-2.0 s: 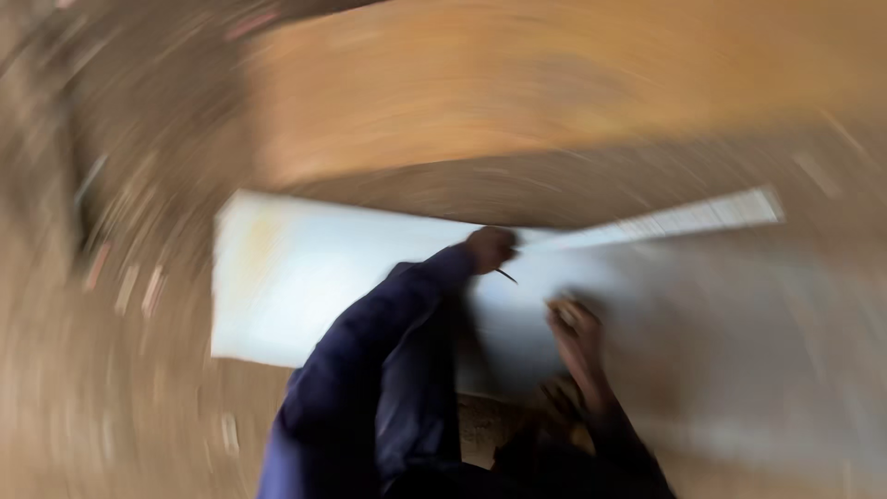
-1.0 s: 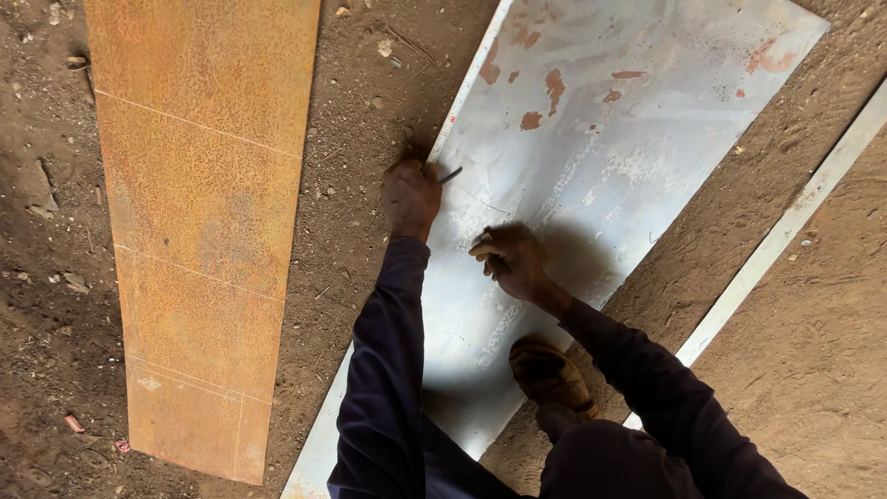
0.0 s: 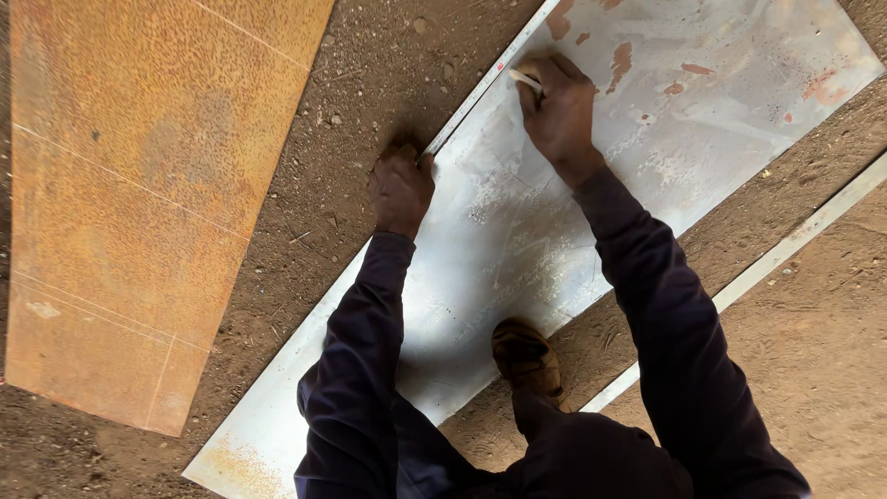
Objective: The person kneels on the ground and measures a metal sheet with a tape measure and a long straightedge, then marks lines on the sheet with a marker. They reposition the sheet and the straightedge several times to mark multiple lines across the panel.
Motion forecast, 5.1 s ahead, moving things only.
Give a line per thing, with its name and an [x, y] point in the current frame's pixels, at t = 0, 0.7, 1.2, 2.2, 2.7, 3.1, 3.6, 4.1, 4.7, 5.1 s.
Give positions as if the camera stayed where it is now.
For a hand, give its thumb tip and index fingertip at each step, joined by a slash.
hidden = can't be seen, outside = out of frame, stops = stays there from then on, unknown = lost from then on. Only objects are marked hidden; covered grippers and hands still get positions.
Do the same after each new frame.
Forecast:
tape measure: [482, 86] [485, 95] [487, 91] [657, 198] [659, 207] [646, 214] [640, 220] [641, 221] [644, 216] [649, 216]
white chalk marker: [525, 79] [521, 69] [535, 84] [679, 232] [699, 245] [680, 237] [680, 233] [681, 233] [690, 236] [685, 240]
left hand: [429, 157]/[414, 164] [441, 152]/[420, 161] [442, 152]/[422, 165] [572, 265]/[565, 257] [577, 279]/[565, 277] [572, 286]/[557, 275] [575, 287]/[557, 283] stops
right hand: [520, 76]/[520, 68] [523, 68]/[517, 62] [544, 77]/[535, 80] [678, 223]/[678, 226] [700, 233]/[699, 229] [682, 221]/[677, 224] [684, 218]/[676, 221] [682, 219]/[676, 221] [697, 226]/[686, 228] [690, 239]/[682, 238]

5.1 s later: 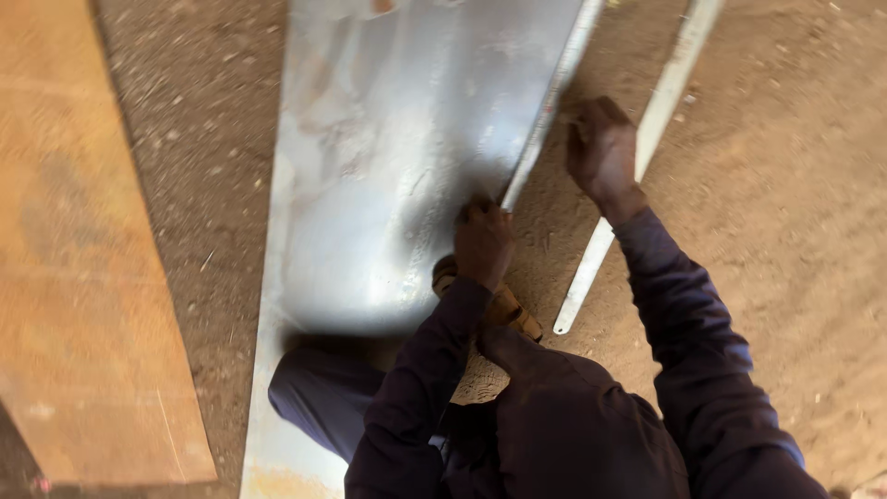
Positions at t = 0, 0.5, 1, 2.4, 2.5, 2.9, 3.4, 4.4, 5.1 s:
tape measure: [547, 111] [557, 98] [547, 114] [491, 227] [491, 229] [496, 237] [500, 236] stops
white chalk marker: [570, 119] [559, 118] [554, 131] [494, 271] [491, 268] [487, 265] [491, 262] [506, 257] [508, 273]
left hand: [510, 213]/[495, 214] [509, 218]/[494, 220] [500, 223]/[480, 217] [444, 316]/[441, 303] [444, 316]/[441, 304] [450, 321]/[448, 310] [458, 318]/[454, 316] stops
right hand: [574, 116]/[567, 118] [561, 104]/[554, 102] [558, 119]/[548, 118] [496, 274]/[499, 269] [493, 272]/[493, 266] [490, 267]/[485, 260] [493, 263]/[488, 257] [513, 261]/[510, 260] [510, 276]/[519, 274]

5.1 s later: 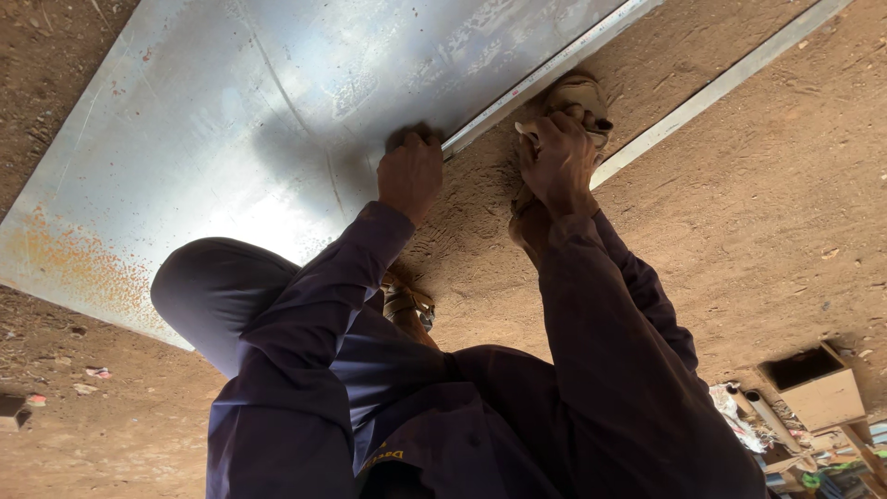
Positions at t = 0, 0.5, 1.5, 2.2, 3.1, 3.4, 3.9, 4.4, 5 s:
tape measure: [538, 78] [525, 95] [502, 109] [492, 115] [484, 116] [480, 121] [479, 121] [483, 114] [476, 122]
white chalk marker: [525, 129] [529, 136] [505, 150] hidden [408, 194] [411, 192] [403, 197] [419, 209] [408, 246]
left hand: [429, 156]/[425, 153] [391, 197]/[378, 198] [362, 221]/[349, 219] [347, 213]/[350, 219] [359, 206]/[359, 211] [359, 212]/[358, 213] [361, 208]/[361, 210] [359, 206]/[360, 208] [351, 208]/[353, 210]
right hand: [524, 134]/[537, 136] [530, 137]/[540, 137] [504, 151]/[505, 146] [352, 132]/[370, 132] [406, 192]/[410, 192] [409, 190]/[414, 191] [400, 194]/[399, 190] [423, 199]/[424, 208] [407, 256]/[409, 253]

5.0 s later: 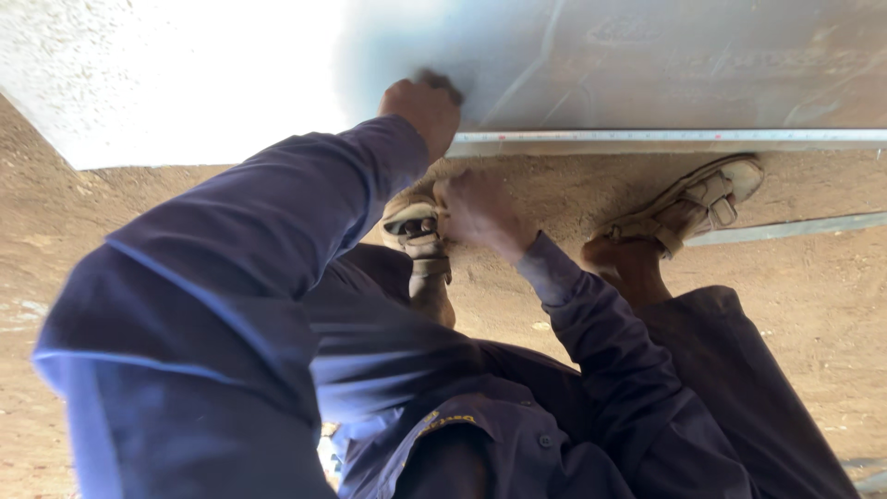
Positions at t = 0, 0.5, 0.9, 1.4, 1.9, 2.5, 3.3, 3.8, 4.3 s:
tape measure: [644, 136] [558, 143] [491, 141] [464, 143] [443, 149] [416, 156] [460, 148] [682, 93] outside
white chalk marker: [469, 204] [444, 230] [416, 194] [397, 161] [334, 135] [329, 137] [407, 182] hidden hidden
left hand: [435, 125]/[430, 128] [350, 148]/[337, 136] [296, 122]/[293, 127] [271, 120]/[275, 124] unknown
right hand: [449, 211]/[456, 209] [444, 228]/[452, 226] [414, 198]/[418, 189] [393, 161]/[394, 157] [336, 140]/[332, 133] [331, 139]/[330, 138] [409, 187]/[410, 179] [512, 161]/[512, 161] [649, 147]/[651, 163]

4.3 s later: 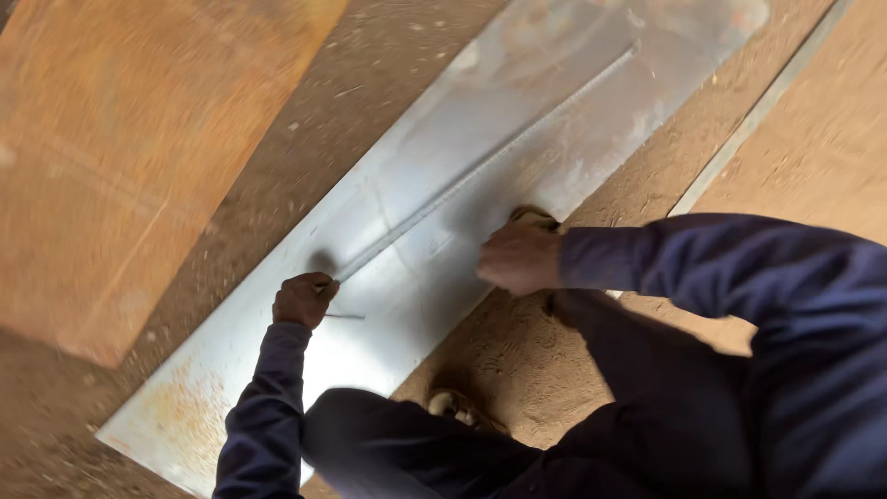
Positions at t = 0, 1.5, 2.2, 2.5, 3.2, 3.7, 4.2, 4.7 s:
tape measure: [471, 173] [436, 67] [433, 70] [436, 69] [433, 73] [438, 86] [442, 104] [471, 83]
white chalk marker: hidden hidden hidden hidden hidden [530, 82] [496, 93] [457, 109]
left hand: [338, 284]/[332, 284] [356, 169]/[346, 166] [352, 173]/[343, 170] [357, 170]/[348, 167] [356, 160]/[346, 155] [363, 162]/[352, 164] [376, 166]/[366, 173] [391, 167]/[380, 173]
right hand: [506, 266]/[510, 273] [460, 271]/[465, 262] [462, 270]/[470, 260] [462, 270]/[469, 261] [469, 250]/[468, 249] [525, 87]/[527, 80] [494, 95]/[493, 85] [457, 114]/[452, 100]

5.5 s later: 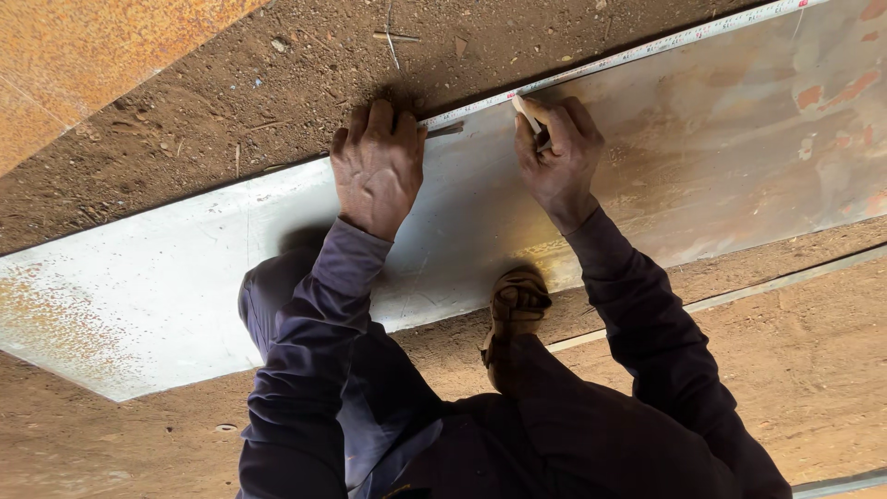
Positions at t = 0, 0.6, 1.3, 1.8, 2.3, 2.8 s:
tape measure: [596, 67] [599, 64] [613, 58] [513, 86] [436, 111] [413, 116]
white chalk marker: [524, 111] [522, 107] [505, 178] [433, 183] [370, 174] [317, 168]
left hand: [421, 128]/[401, 128] [423, 127]/[406, 129] [422, 126]/[405, 132] [288, 168]/[270, 158] [244, 182]/[245, 183] [260, 181]/[251, 180]
right hand: [521, 114]/[526, 99] [522, 110]/[517, 93] [507, 174]/[505, 170] [430, 186]/[429, 172] [366, 177]/[363, 162] [319, 173]/[311, 160]

